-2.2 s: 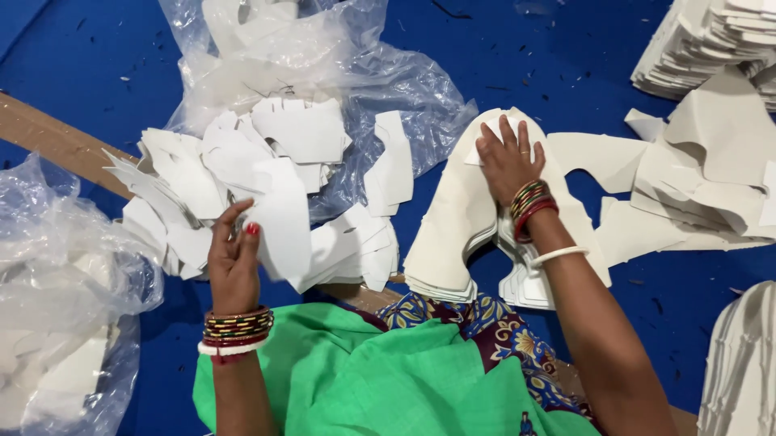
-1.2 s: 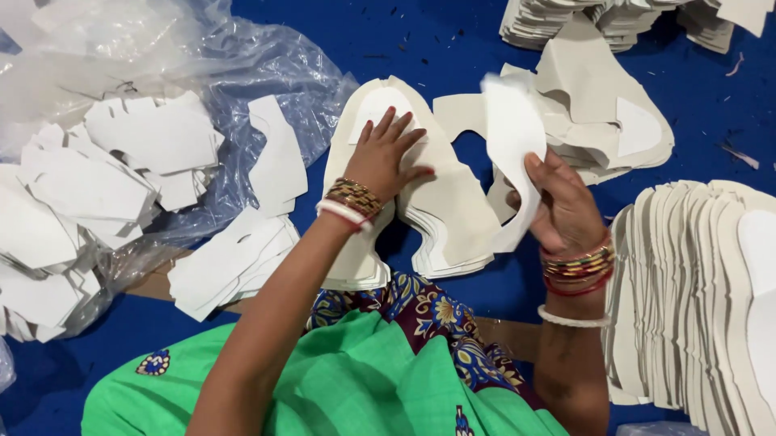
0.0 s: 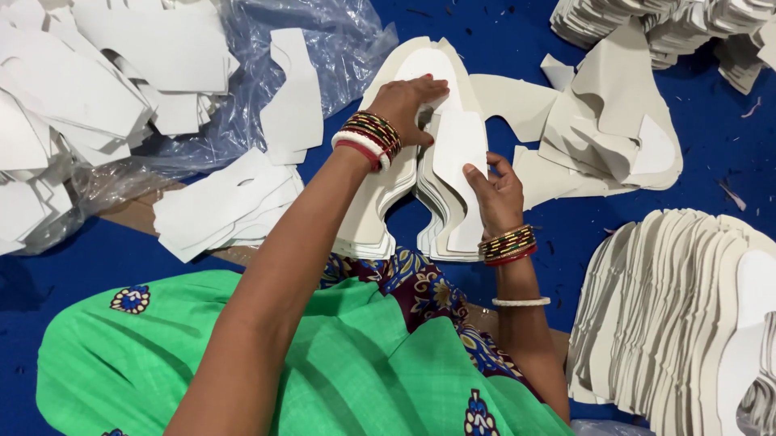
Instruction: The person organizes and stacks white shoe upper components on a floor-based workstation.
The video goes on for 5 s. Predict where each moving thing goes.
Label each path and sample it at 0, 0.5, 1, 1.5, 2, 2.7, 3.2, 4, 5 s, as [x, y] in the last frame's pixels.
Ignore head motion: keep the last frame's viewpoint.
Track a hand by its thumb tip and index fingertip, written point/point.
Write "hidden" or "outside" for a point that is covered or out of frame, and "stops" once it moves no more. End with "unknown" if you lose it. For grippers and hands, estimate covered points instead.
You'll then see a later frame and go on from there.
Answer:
left hand: [427, 143]/[446, 87] [425, 174]/[448, 89] [419, 178]/[445, 88] [418, 174]/[445, 87] [415, 118]/[447, 94] [439, 165]/[449, 93] [424, 172]/[447, 85] [418, 173]/[439, 85] [422, 168]/[443, 80]
right hand: [467, 168]/[478, 156] [466, 162]/[472, 151] [463, 166]/[475, 153] [464, 164]/[472, 153] [465, 165]/[472, 154] [461, 164]/[470, 151] [456, 185]/[463, 194] [466, 220]/[474, 209] [464, 223]/[464, 218]

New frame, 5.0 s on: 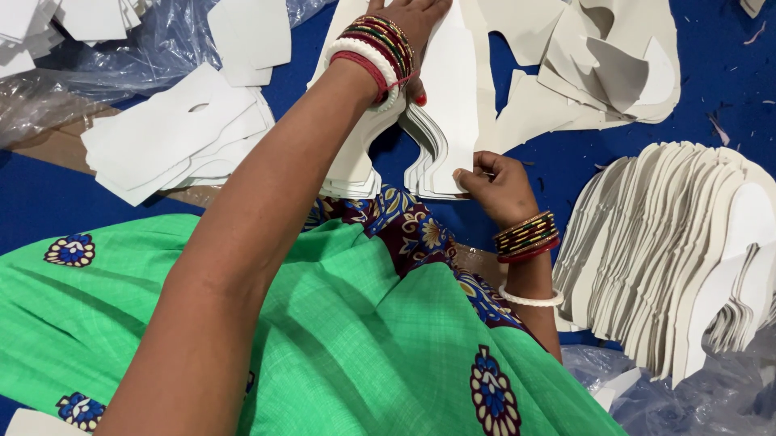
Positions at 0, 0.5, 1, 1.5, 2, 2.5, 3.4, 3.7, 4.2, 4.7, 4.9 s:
white curved side lining piece: [450, 99] [449, 103] [452, 102] [508, 92] stops
right hand: [458, 173]/[457, 167] [454, 173]/[455, 172] [447, 176]/[464, 178] [394, 158]/[459, 96] [408, 198]/[477, 163] [433, 80]/[474, 21] [414, 66]/[444, 12] [415, 63]/[446, 9] [414, 73]/[442, 17] [413, 84]/[440, 30] [412, 85]/[439, 30]

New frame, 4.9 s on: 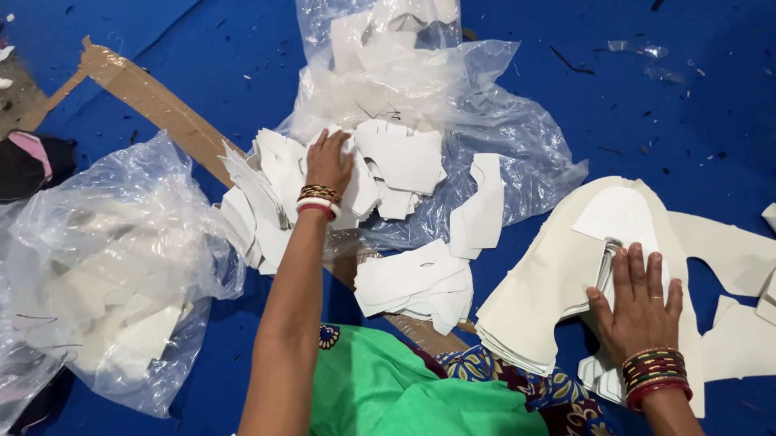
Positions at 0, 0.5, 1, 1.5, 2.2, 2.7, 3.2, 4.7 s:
white curved side lining piece: [403, 155] [403, 155] [406, 163] [474, 210] [441, 291] [456, 304] [465, 318] [661, 352]
white curved side lining piece: hidden hidden [396, 163] [458, 205] [405, 277] [404, 280] [409, 306] [447, 236]
left hand: [346, 155]/[347, 137] [369, 166]/[371, 143] [389, 168]/[384, 160] [423, 214]/[428, 205] [400, 264]/[422, 251] [397, 272]/[415, 264] [411, 289]/[432, 281] [415, 240]/[464, 208]
right hand: [592, 292]/[621, 251] [588, 296]/[616, 255] [583, 293]/[613, 253] [599, 296]/[616, 257] [455, 340]/[468, 288] [464, 352]/[461, 313] [457, 350]/[455, 316] [675, 389]/[675, 358]

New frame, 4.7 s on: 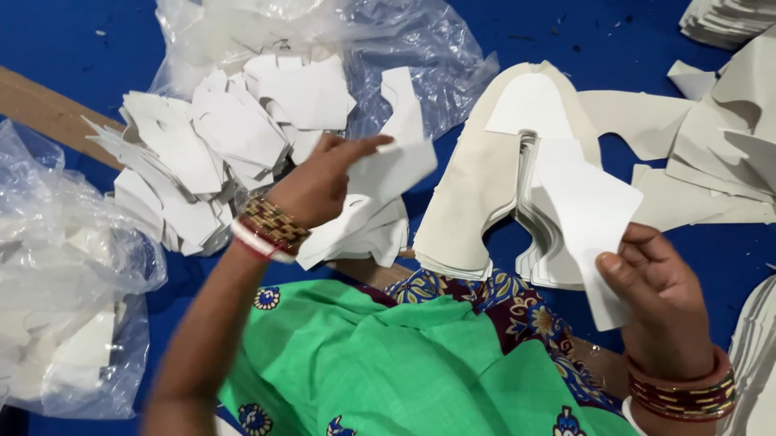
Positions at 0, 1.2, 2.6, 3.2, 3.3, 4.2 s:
white curved side lining piece: [594, 228] [389, 204] [442, 202] [458, 203] stops
white curved side lining piece: [390, 170] [365, 81] stops
left hand: [336, 181]/[375, 133] [386, 206]/[379, 175] [450, 205]/[445, 162] [469, 199]/[480, 163] stops
right hand: [607, 259]/[608, 230] [455, 250]/[457, 212] [528, 166]/[539, 125] [530, 166]/[540, 125] [530, 166]/[541, 125] [518, 175]/[529, 128]

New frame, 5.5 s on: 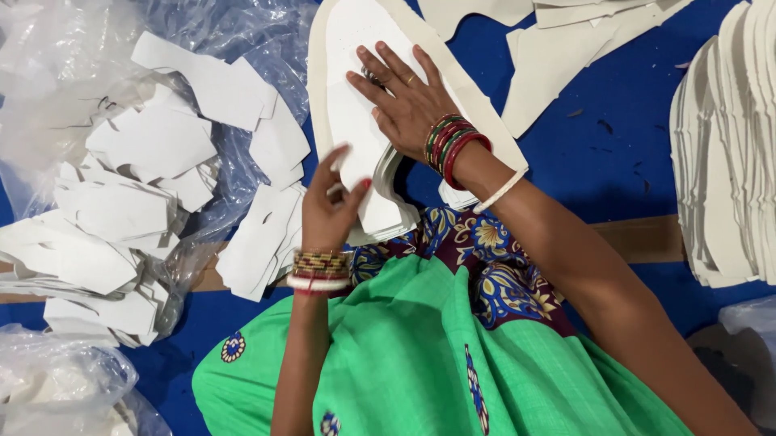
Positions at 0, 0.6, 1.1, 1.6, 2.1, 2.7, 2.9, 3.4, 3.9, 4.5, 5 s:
white curved side lining piece: [361, 155] [359, 151] [357, 153] [371, 174] [371, 174] [371, 174] [371, 174] [371, 174] [371, 174] hidden hidden
cream U-shaped shoe upper with white toe patch: outside outside outside outside outside outside outside outside [357, 96] [382, 109] [384, 90]
left hand: [363, 181]/[342, 144] [373, 225]/[364, 202] [378, 225]/[375, 210] [358, 210]/[348, 196] [412, 151]/[375, 101] [421, 137]/[387, 85] [434, 170]/[389, 115] [311, 169]/[313, 115] [202, 213]/[284, 148] [346, 202]/[326, 160] [354, 206]/[329, 178]
right hand: [379, 108]/[350, 71] [374, 111]/[352, 72] [374, 111]/[352, 73] [372, 105]/[349, 65] [380, 110]/[366, 66] outside/[667, 23] outside/[657, 6] outside [477, 110]/[455, 44] [462, 114]/[454, 54] [323, 124]/[311, 59]

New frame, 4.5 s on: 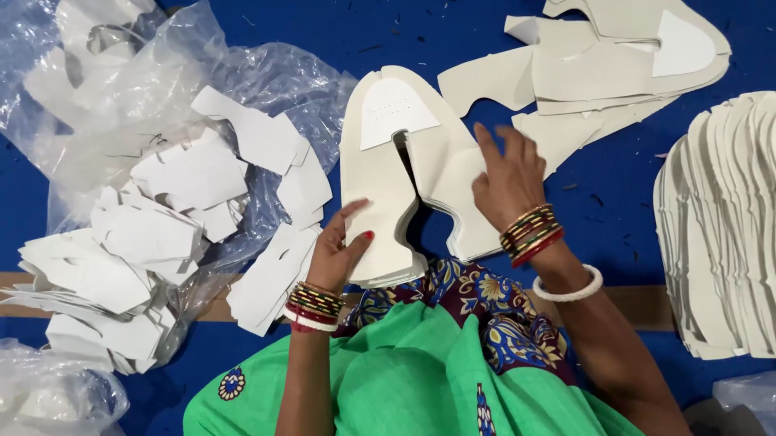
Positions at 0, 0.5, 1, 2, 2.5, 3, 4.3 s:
white curved side lining piece: [269, 279] [269, 279] [269, 279] [283, 264] [289, 265] [289, 276] [313, 202]
left hand: [369, 238]/[357, 199] [375, 244]/[357, 216] [339, 250]/[302, 225] [263, 292]/[240, 296] [271, 288]/[264, 269] [286, 310]/[273, 275] [265, 242]/[273, 191]
right hand: [480, 175]/[478, 127] [360, 169]/[359, 116] [364, 167]/[364, 118] [368, 164]/[367, 115] [327, 214]/[314, 173] [283, 313]/[260, 266] [350, 217]/[348, 198]

